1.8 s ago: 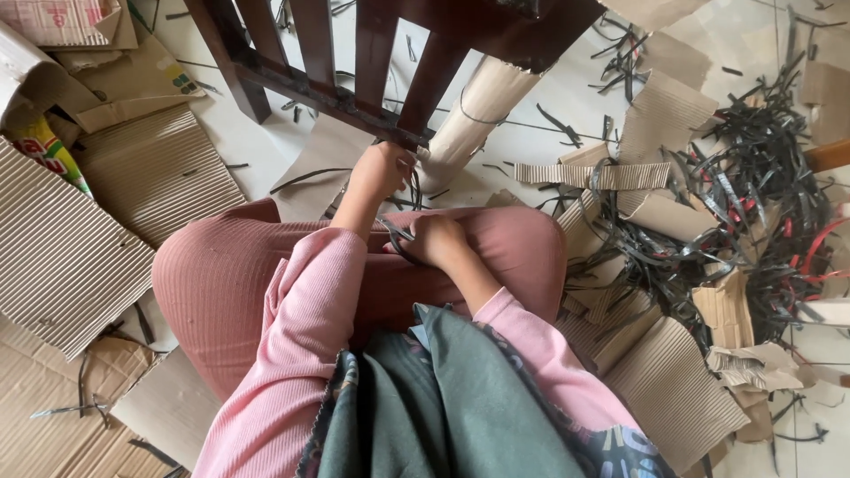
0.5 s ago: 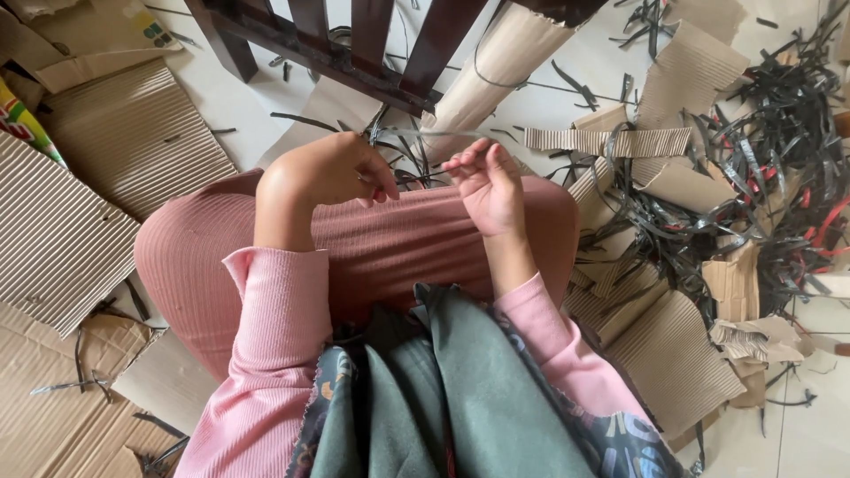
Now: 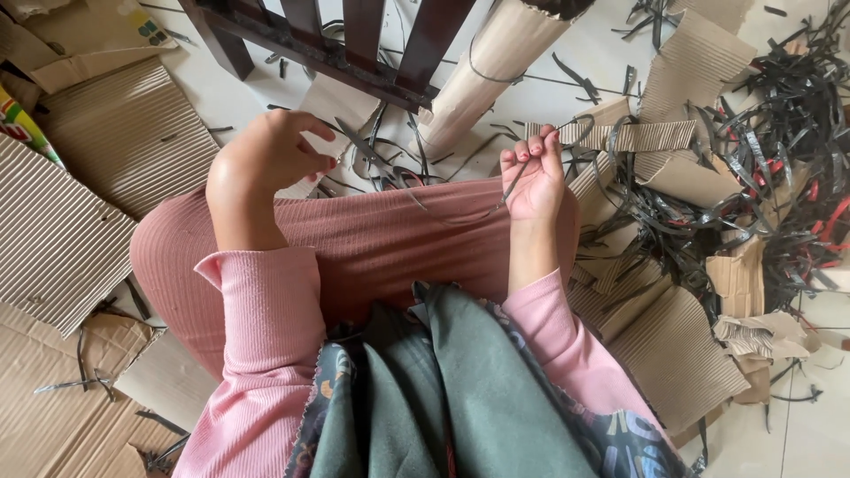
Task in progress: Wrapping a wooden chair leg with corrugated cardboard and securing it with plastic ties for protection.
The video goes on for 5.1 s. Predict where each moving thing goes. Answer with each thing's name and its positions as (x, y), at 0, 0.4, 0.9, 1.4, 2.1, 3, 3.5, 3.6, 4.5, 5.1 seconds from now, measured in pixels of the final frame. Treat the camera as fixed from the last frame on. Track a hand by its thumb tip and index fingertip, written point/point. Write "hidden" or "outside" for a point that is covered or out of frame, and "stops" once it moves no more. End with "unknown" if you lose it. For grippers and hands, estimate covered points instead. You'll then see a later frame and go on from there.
black plastic tie strip: (498, 202) (456, 141) (439, 150) (458, 126) (483, 113) (484, 121) (473, 110) (472, 109) (481, 124) (475, 133)
left hand: (323, 171)/(334, 149) (439, 149)/(440, 135) (426, 125)/(422, 129) (402, 87)/(404, 92) (381, 121)/(374, 131) (441, 158)/(444, 151) (435, 138)/(433, 159) (437, 131)/(425, 161) (446, 150)/(457, 157) (460, 141)/(462, 155)
right hand: (556, 135)/(545, 126) (443, 164)/(439, 169) (452, 158)/(439, 170) (489, 150)/(479, 159) (579, 99)/(565, 114) (543, 110)/(534, 132) (534, 112)/(530, 145) (531, 112)/(528, 151) (507, 126)/(496, 126) (530, 112)/(499, 126)

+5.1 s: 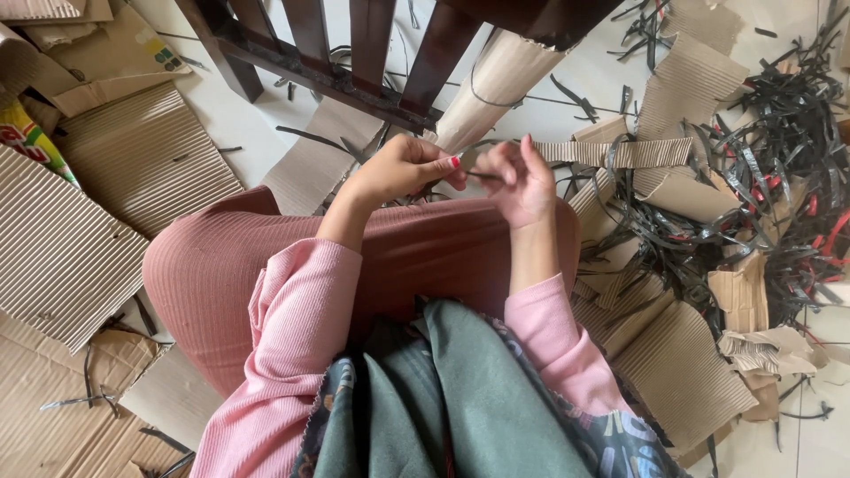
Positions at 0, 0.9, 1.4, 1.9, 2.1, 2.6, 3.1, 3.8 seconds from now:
black plastic tie strip: (478, 153) (488, 145) (482, 119) (492, 119) (504, 130) (481, 138) (272, 91) (288, 111)
black-handled scissors: (357, 154) (357, 154) (357, 154) (357, 154) (350, 155) (335, 157) (324, 158) (344, 182)
left hand: (464, 161)/(466, 174) (449, 153)/(449, 162) (439, 125)/(444, 146) (456, 145)/(462, 146) (440, 135)/(444, 139) (412, 136)/(412, 157) (231, 102)/(255, 87) (238, 116)/(257, 98)
right hand: (531, 133)/(501, 146) (561, 140)/(561, 132) (580, 133)/(544, 112) (565, 144)/(579, 111) (613, 150)/(629, 123) (599, 143)/(600, 122) (372, 183)/(373, 188) (390, 215)/(393, 208)

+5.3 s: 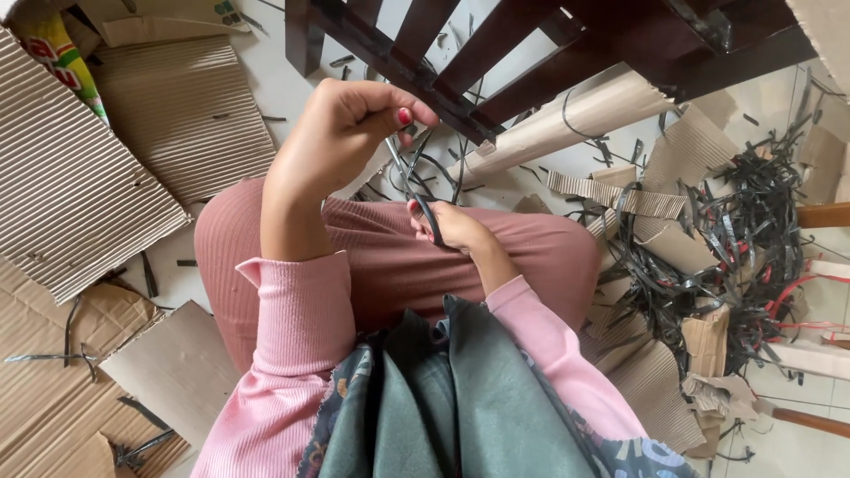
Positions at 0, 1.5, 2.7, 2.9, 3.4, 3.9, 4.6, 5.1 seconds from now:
black plastic tie strip: (414, 133) (460, 145) (504, 180) (530, 217) (615, 161) (614, 128) (603, 133) (590, 118)
black-handled scissors: (410, 182) (406, 148) stops
left hand: (405, 110)/(431, 125) (449, 129)/(466, 126) (492, 164)/(497, 168) (496, 164)/(506, 162) (523, 197)/(531, 132) (506, 164)/(528, 145) (503, 160)/(523, 145) (490, 143)/(507, 135)
right hand: (409, 220)/(405, 218) (438, 209)/(444, 156) (515, 196)/(504, 188) (594, 180)/(589, 177) (619, 184)/(623, 173) (625, 149)/(631, 140) (615, 141)/(623, 134) (601, 119)/(606, 116)

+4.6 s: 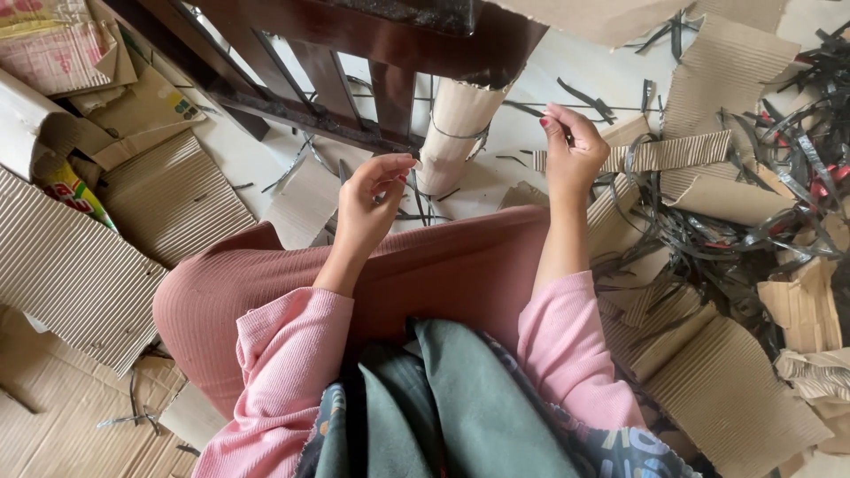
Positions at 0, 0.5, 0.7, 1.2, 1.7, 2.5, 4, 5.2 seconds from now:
black plastic tie strip: (529, 110) (507, 100) (492, 108) (479, 135) (475, 154) (452, 198) (435, 180) (425, 181)
left hand: (399, 182)/(412, 161) (383, 168)/(394, 156) (377, 170)/(386, 151) (419, 160)/(407, 136) (389, 190)/(399, 167) (448, 184)/(463, 177) (421, 180)/(420, 169) (384, 155)/(391, 160)
right hand: (545, 115)/(551, 105) (520, 97)/(524, 92) (494, 105)/(497, 100) (477, 115)/(477, 113) (477, 134)/(476, 130) (449, 205)/(452, 201) (447, 189)/(448, 189) (457, 189)/(461, 194)

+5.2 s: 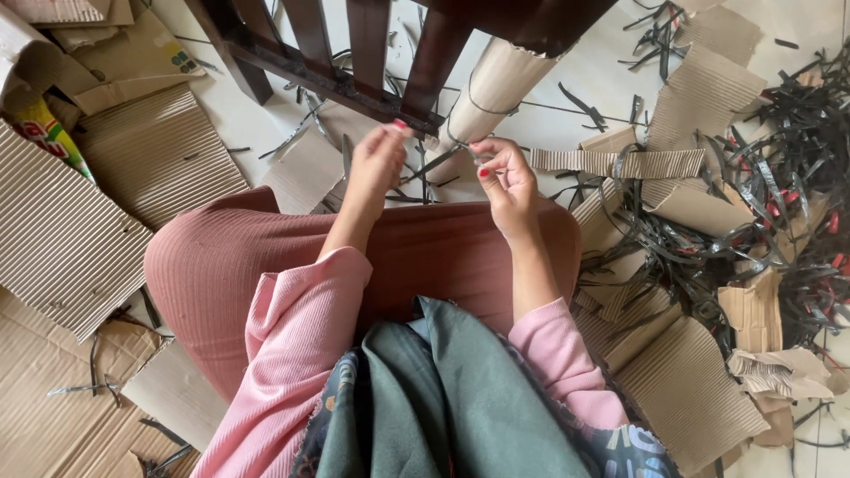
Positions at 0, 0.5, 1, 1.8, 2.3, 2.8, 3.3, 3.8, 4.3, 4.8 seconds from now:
black plastic tie strip: (445, 155) (459, 146) stops
left hand: (405, 127)/(409, 133) (445, 139)/(425, 163) (442, 136)/(436, 160) (466, 166)/(472, 160) (453, 142)/(462, 130) (450, 169)/(462, 124) (424, 144)/(436, 119) (465, 157)/(464, 155) (460, 152)/(457, 154) (449, 148)/(453, 154)
right hand: (480, 163)/(481, 170) (488, 154)/(489, 167) (503, 141)/(501, 152) (458, 166)/(470, 167) (460, 156)/(460, 158) (456, 160)/(457, 155) (461, 157)/(465, 160) (468, 151)/(460, 159) (465, 154)/(459, 159) (463, 148)/(469, 154)

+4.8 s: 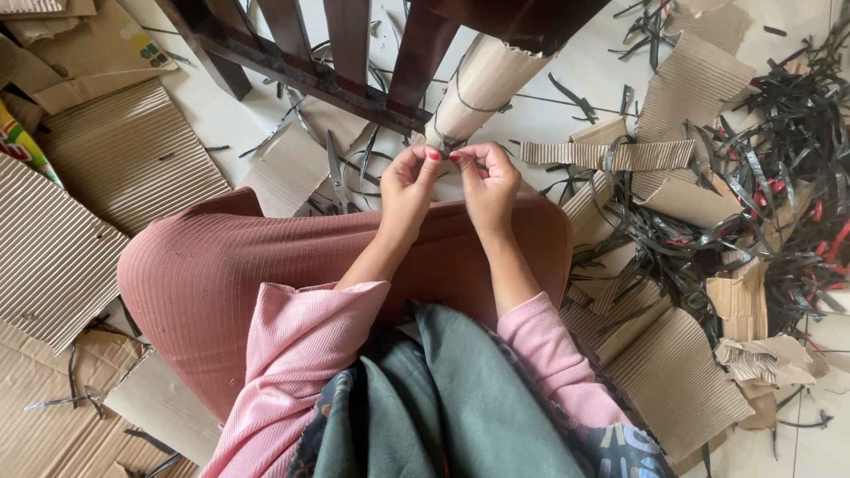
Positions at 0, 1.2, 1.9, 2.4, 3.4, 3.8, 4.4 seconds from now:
black plastic tie strip: (446, 146) (443, 143) (449, 141) (445, 140) (423, 125) stops
black-handled scissors: (336, 173) (336, 173) (336, 173) (348, 169) (442, 209) (443, 210) (440, 217)
left hand: (437, 147)/(441, 154) (446, 156)/(446, 159) (472, 172)/(470, 173) (470, 174)/(467, 173) (384, 116)/(400, 124) (376, 109)/(394, 115) (374, 111)/(391, 117)
right hand: (452, 147)/(458, 153) (413, 194)/(428, 181) (338, 210)/(350, 205) (352, 209)/(369, 207) (475, 246)/(418, 244) (473, 234)/(423, 240) (478, 227)/(428, 244)

